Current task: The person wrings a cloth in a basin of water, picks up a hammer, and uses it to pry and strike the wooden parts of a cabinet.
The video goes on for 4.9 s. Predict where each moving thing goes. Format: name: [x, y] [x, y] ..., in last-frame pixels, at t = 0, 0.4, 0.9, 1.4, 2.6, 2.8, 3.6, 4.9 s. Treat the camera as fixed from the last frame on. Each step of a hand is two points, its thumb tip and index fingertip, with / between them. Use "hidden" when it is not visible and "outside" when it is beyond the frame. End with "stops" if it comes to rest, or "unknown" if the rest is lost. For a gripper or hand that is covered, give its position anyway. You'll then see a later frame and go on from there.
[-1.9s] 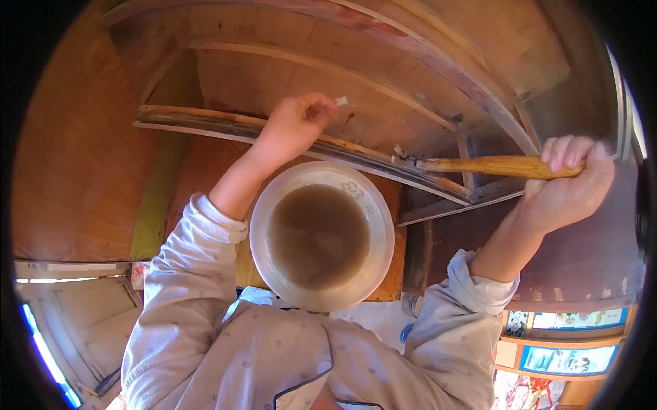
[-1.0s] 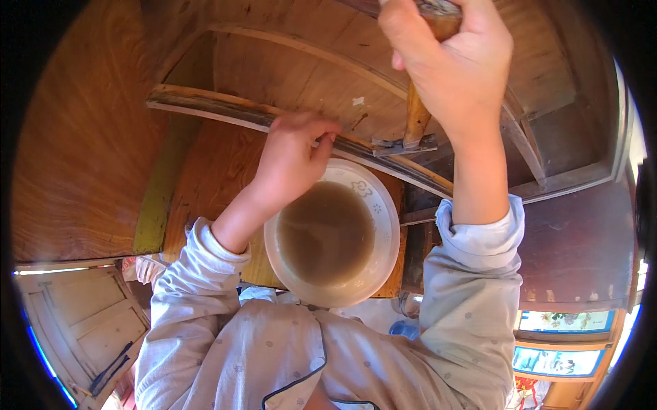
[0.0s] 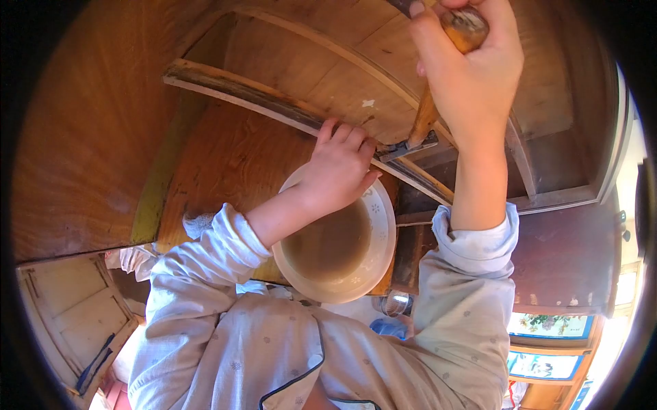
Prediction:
wooden-handled claw hammer: [427, 108] [444, 125] [453, 172] [459, 197] [484, 181] [484, 171] [491, 167] [482, 207]
left hand: [373, 174]/[373, 144] [383, 170]/[382, 148] [385, 176]/[383, 156] [380, 175]/[385, 159] [386, 166]/[384, 145] [386, 163]/[383, 145] [388, 166]/[385, 147] [385, 169]/[386, 147]
right hand: [423, 9]/[447, 8] [467, 55]/[497, 53] [504, 202]/[529, 189] [493, 262]/[510, 258] [529, 214]/[530, 218] [537, 202]/[536, 206] [541, 184]/[539, 188] [502, 289]/[493, 282]

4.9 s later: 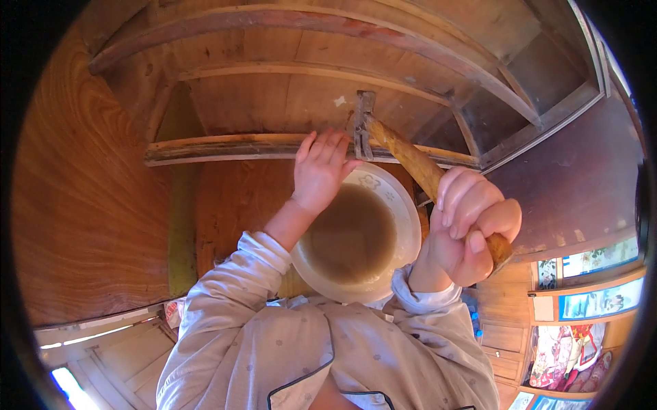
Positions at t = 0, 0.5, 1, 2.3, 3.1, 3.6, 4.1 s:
wooden-handled claw hammer: [416, 162] [427, 160] [425, 174] [407, 205] [436, 205] [452, 193] [414, 221]
small rusty nail: hidden hidden hidden hidden [351, 130] [321, 150] hidden
left hand: [356, 160]/[347, 139] [358, 161]/[348, 139] [357, 163]/[348, 139] [351, 159]/[354, 136] [368, 146]/[371, 139] [352, 188]/[354, 187] [240, 353]/[239, 345]
right hand: [475, 253]/[473, 245] [490, 237]/[491, 231] [483, 272]/[478, 262] [415, 300]/[421, 283] [464, 279]/[466, 251] [503, 258]/[492, 231] [497, 262]/[476, 235]

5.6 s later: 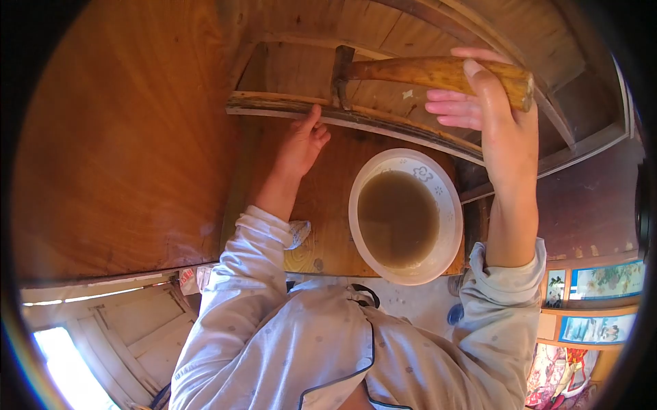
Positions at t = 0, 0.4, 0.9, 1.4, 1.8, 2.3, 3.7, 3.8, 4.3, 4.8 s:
wooden-handled claw hammer: [416, 72] [409, 65] [408, 56] [393, 56] [394, 64] [396, 70] [495, 134] [483, 162] [377, 153] [426, 126]
left hand: [316, 107]/[309, 120] [317, 110]/[313, 122] [353, 82]/[349, 64] [358, 81]/[356, 60] [358, 88]/[356, 66] [374, 92]/[359, 70] [379, 97]/[366, 73] [381, 103]/[369, 77] [321, 69]/[343, 72] [344, 87]/[359, 75]
right hand: [467, 58]/[454, 55] [450, 43]/[441, 44] [453, 24]/[449, 29] [419, 21]/[421, 25] [416, 12]/[416, 24] [408, 6]/[411, 22] [458, 93]/[455, 126] [458, 136]/[456, 156] [367, 271]/[385, 267] [507, 158]/[493, 154]

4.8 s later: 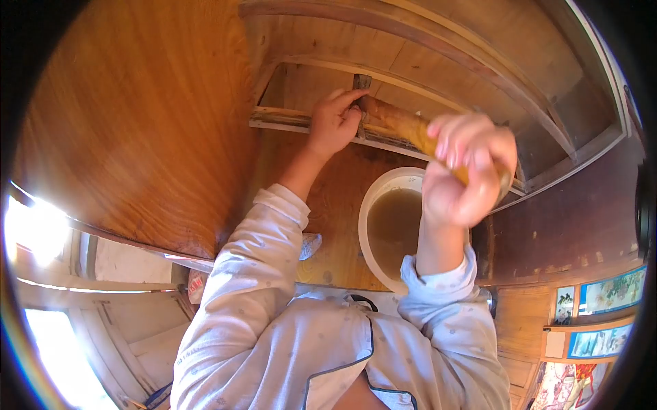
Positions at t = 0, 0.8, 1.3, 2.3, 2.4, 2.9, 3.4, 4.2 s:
wooden-handled claw hammer: [409, 127] [416, 59] [422, 91] [409, 103] [395, 100] [390, 65] [387, 128] [410, 84]
left hand: [351, 104]/[365, 94] [352, 100]/[361, 90] [353, 99]/[362, 90] [377, 114]/[369, 95] [379, 113]/[368, 95] [349, 88]/[359, 92] [347, 90]/[363, 96] [365, 76]/[360, 78]
right hand: [480, 148]/[470, 148] [371, 39]/[382, 49] [392, 77]/[387, 87] [384, 83]/[401, 83] [410, 67]/[427, 70] outside/[418, 23] [430, 136]/[430, 163] [447, 22]/[441, 48]

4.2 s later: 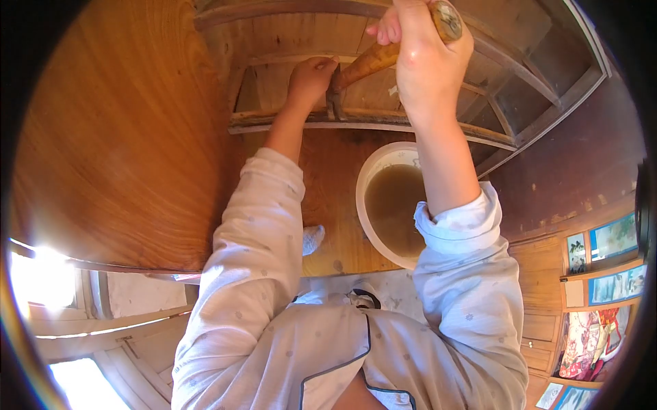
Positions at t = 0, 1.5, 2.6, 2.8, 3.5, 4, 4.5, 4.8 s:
wooden-handled claw hammer: [376, 59] [369, 67] [367, 136] [377, 102] [359, 52] [387, 76] [394, 87] [368, 91]
right hand: outside/[399, 18] [368, 30]/[379, 48] [394, 229]/[401, 214] [425, 117]/[428, 116] [346, 3]/[356, 13] [348, 60]/[355, 69] [352, 68]/[355, 74] [394, 119]/[405, 88]

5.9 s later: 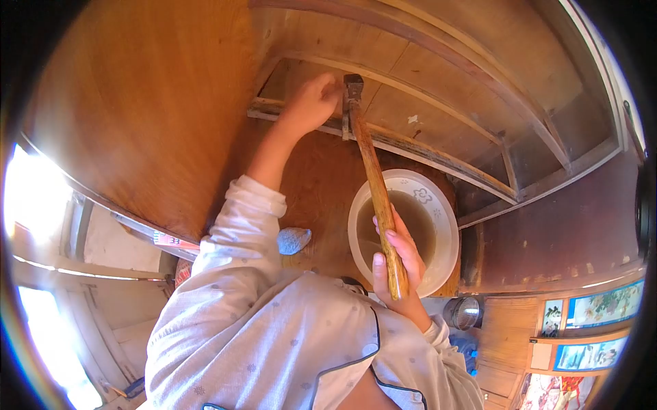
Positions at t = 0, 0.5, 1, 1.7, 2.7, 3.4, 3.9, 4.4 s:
wooden-handled claw hammer: [375, 179] [416, 173] [452, 169] [494, 348] [492, 377] [501, 171] [487, 139] [523, 160]
left hand: [341, 91]/[340, 84] [348, 121]/[352, 116] [360, 100]/[362, 106] [436, 290]/[429, 301] [484, 358]/[500, 346] [458, 146]/[467, 133] [447, 140]/[449, 125] [480, 154]/[482, 141]
right hand: [377, 251]/[386, 234] [441, 233]/[450, 214] [489, 233]/[487, 211] [492, 400]/[498, 388] outside/[493, 403] [523, 183]/[524, 175] [506, 140]/[504, 136] [546, 157]/[541, 152]

